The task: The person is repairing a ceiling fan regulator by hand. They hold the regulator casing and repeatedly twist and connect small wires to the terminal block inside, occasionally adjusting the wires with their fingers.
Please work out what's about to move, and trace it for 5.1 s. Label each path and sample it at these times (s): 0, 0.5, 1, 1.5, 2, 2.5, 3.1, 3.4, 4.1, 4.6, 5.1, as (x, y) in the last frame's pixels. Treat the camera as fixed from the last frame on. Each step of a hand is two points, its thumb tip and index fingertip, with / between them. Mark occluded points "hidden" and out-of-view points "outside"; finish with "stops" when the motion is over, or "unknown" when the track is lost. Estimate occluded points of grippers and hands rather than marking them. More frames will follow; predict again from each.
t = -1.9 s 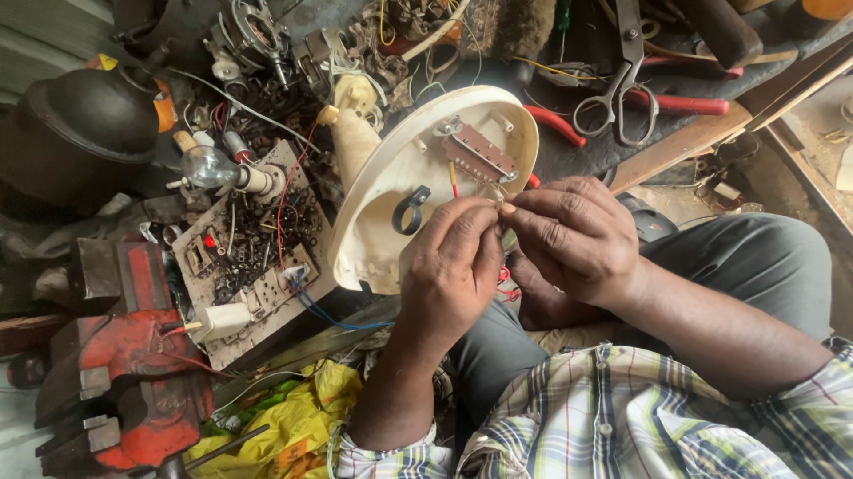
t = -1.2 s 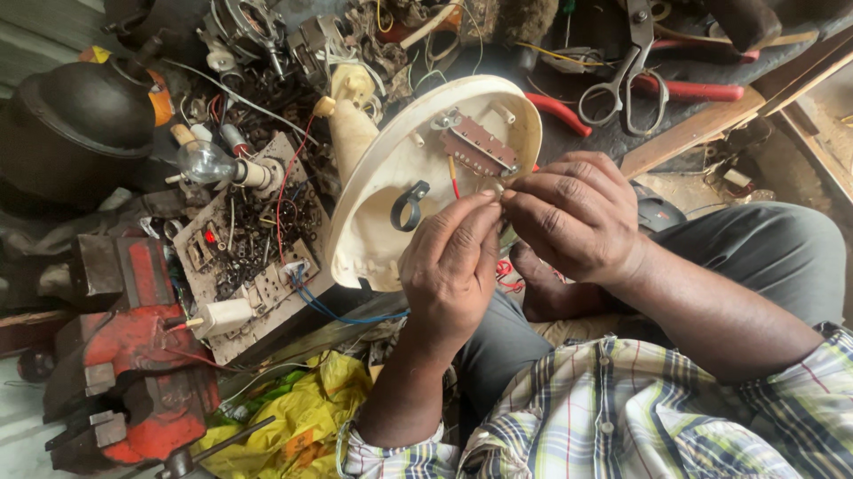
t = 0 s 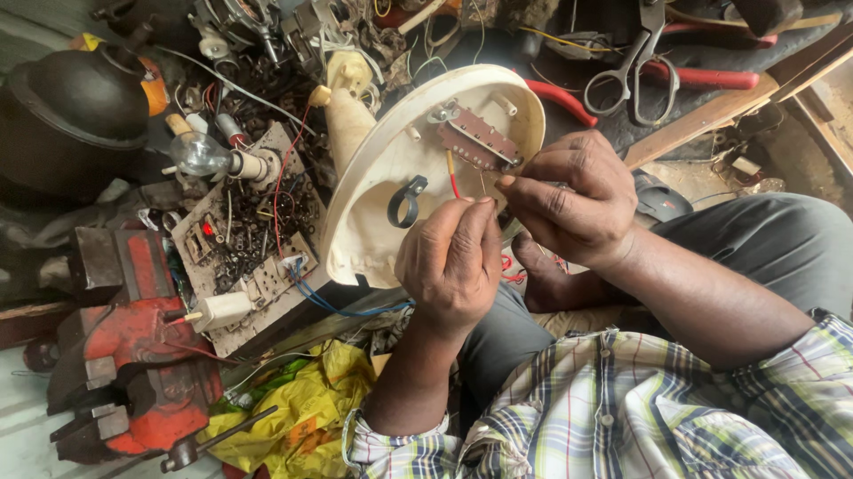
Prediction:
right hand: (506, 194)/(506, 181) (508, 192)/(509, 179) (506, 190)/(506, 176) (506, 191)/(506, 174) (508, 192)/(505, 176) (505, 193)/(505, 175) (499, 189)/(500, 170) (504, 185)/(505, 169) (499, 185)/(501, 168) (491, 188)/(494, 165) (514, 198)/(525, 178)

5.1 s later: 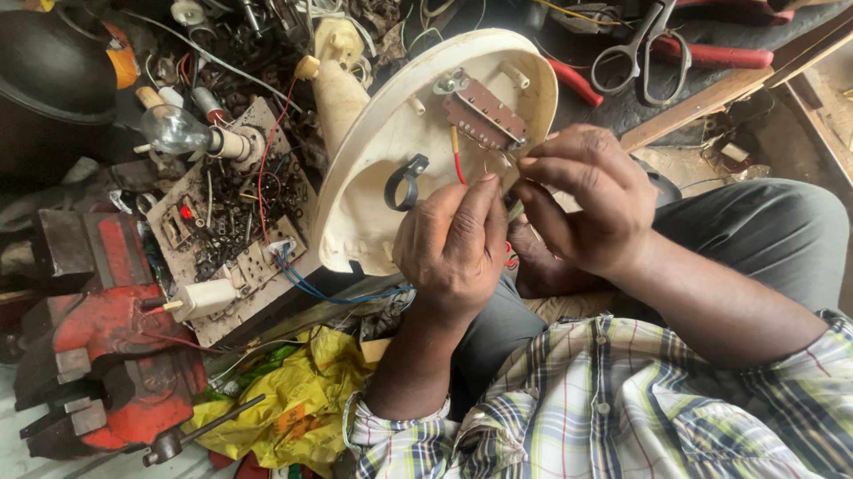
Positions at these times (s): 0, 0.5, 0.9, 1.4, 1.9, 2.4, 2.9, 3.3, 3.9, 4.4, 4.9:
thin pale wires: (504, 170) (501, 168) (513, 172) (511, 186) (521, 186) stops
left hand: (493, 186)/(488, 172) (493, 192)/(492, 181) (515, 204)/(510, 176) (503, 208)/(504, 188) (508, 212)/(517, 189) (510, 213)/(520, 194) (510, 212)/(517, 193) (510, 214)/(521, 191) (507, 216)/(516, 194) (511, 214)/(517, 192) (504, 205)/(511, 188)
right hand: (517, 181)/(531, 159) (513, 169)/(523, 153) (531, 199)/(546, 155) (552, 189)/(557, 178) (542, 199)/(547, 182) (573, 206)/(556, 215) (540, 202)/(540, 191) (557, 188)/(542, 203) (538, 200)/(552, 184) (542, 214)/(539, 192) (564, 194)/(550, 201)

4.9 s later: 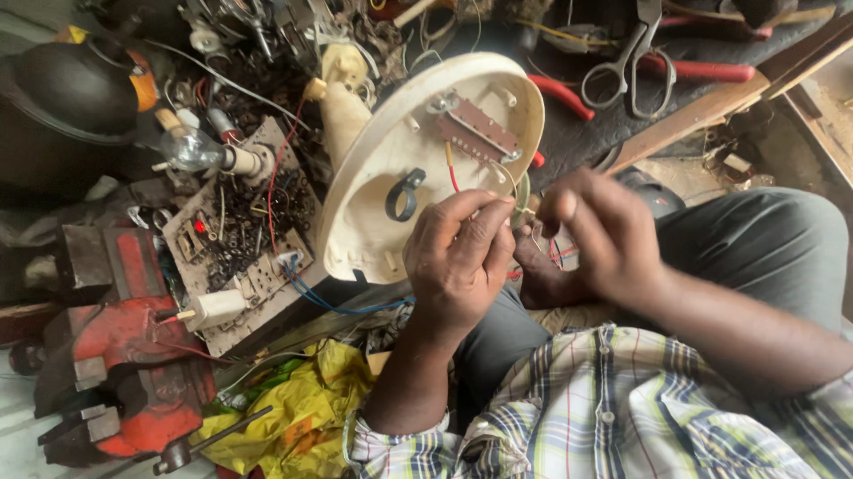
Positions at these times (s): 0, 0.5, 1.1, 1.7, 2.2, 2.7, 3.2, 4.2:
thin pale wires: (518, 200) (498, 180) (498, 179) (504, 168) (497, 177) stops
left hand: (503, 214)/(509, 197) (494, 198)/(472, 191) (502, 192)/(481, 206) (487, 205)/(484, 183) (490, 200)/(486, 183) (485, 205)/(481, 188) (488, 203)/(483, 189) (493, 201)/(486, 187)
right hand: (562, 203)/(549, 211) (515, 223)/(507, 188) (517, 187)/(521, 174) (520, 181)/(546, 157) (518, 198)/(511, 182) (525, 219)/(510, 181) (523, 220)/(508, 180) (515, 202)/(514, 188)

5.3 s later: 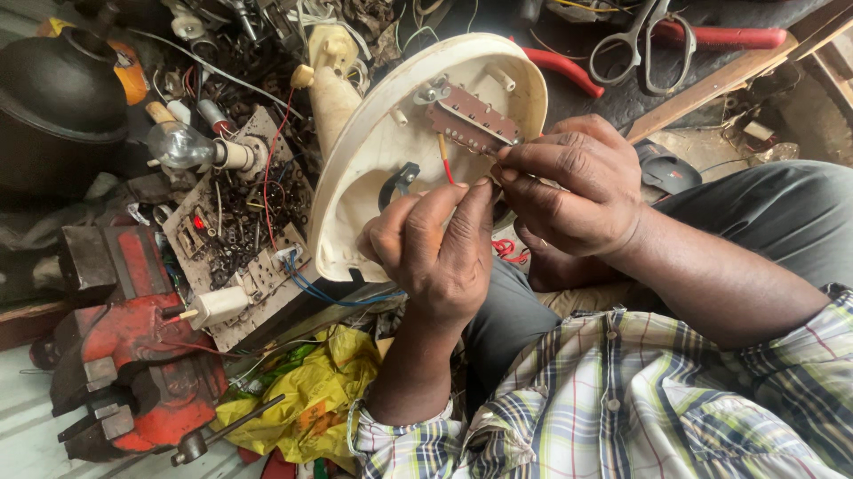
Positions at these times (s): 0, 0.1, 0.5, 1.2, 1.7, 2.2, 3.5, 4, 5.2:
thin pale wires: (492, 172) (491, 171) (490, 172) (484, 171) (485, 148) (483, 152) (481, 170) (484, 172) (484, 153)
left hand: (489, 193)/(482, 181) (489, 195)/(483, 180) (488, 193)/(482, 180) (487, 196)/(478, 183) (463, 171)/(458, 156) (472, 152)/(468, 128) (503, 209)/(485, 210) (467, 242)/(456, 223) (397, 170)/(342, 132)
right hand: (505, 184)/(506, 178) (506, 184)/(504, 178) (504, 182)/(505, 174) (495, 178)/(495, 164) (497, 165)/(499, 146) (498, 163)/(496, 144) (507, 218)/(479, 177) (529, 230)/(493, 192) (512, 210)/(485, 193)

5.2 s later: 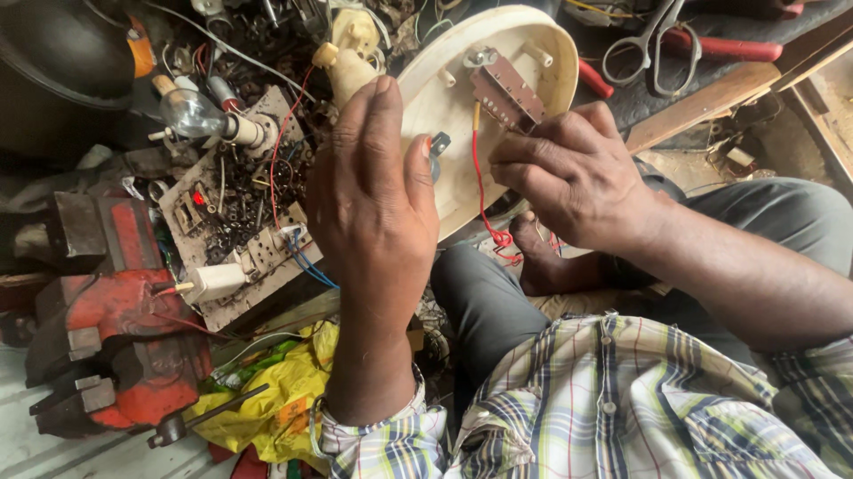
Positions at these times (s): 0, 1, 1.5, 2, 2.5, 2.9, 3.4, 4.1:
cream plastic fan regulator casing: (453, 125) (441, 126) (442, 130) (424, 136) (443, 125) stops
thin pale wires: (504, 137) (507, 137) (509, 143) (509, 150) (520, 144) stops
left hand: (424, 138)/(380, 91) (412, 135)/(371, 90) (383, 146)/(367, 88) (429, 176)/(399, 145) (501, 193)/(523, 149) (502, 192)/(521, 164) (501, 183)/(521, 159) (499, 173)/(512, 148)
right hand: (525, 195)/(502, 175) (524, 183)/(526, 186) (542, 156)/(543, 162) (542, 176)/(545, 173) (540, 191)/(543, 180) (545, 177)/(547, 173) (545, 174)/(537, 175) (534, 204)/(534, 170)

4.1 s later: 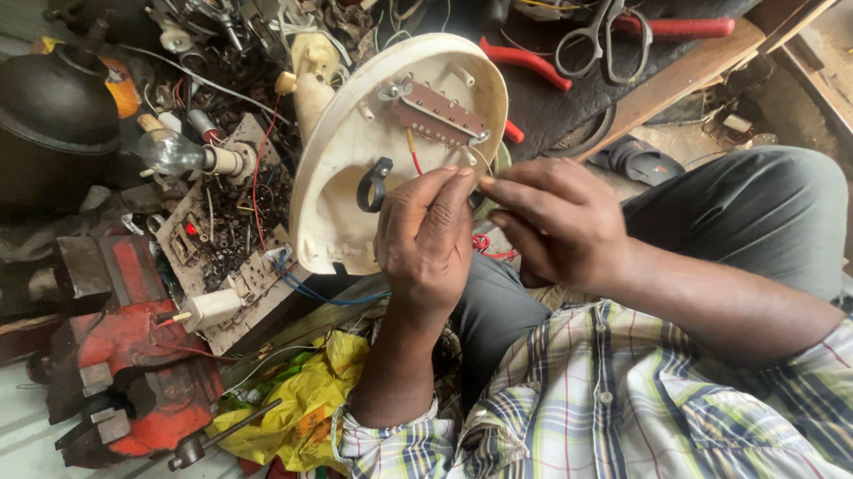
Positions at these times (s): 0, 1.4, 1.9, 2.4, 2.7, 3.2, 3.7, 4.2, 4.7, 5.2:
thin pale wires: (478, 166) (467, 164) (464, 162) (463, 163) (462, 162) (460, 160) (462, 159) (469, 160) (453, 165) (449, 170)
left hand: (461, 190)/(466, 167) (461, 186)/(444, 178) (461, 182)/(439, 173) (462, 184)/(437, 173) (462, 184)/(436, 173) (461, 181)/(432, 169) (459, 169)/(433, 154) (464, 161)/(416, 146) (428, 200)/(387, 177) (432, 203)/(380, 161)
right hand: (500, 216)/(492, 185) (488, 206)/(467, 169) (485, 205)/(468, 167) (486, 206)/(466, 169) (484, 206)/(466, 166) (485, 204)/(464, 164) (488, 209)/(478, 161) (488, 195)/(485, 162) (490, 216)/(455, 177) (466, 173)/(452, 175)

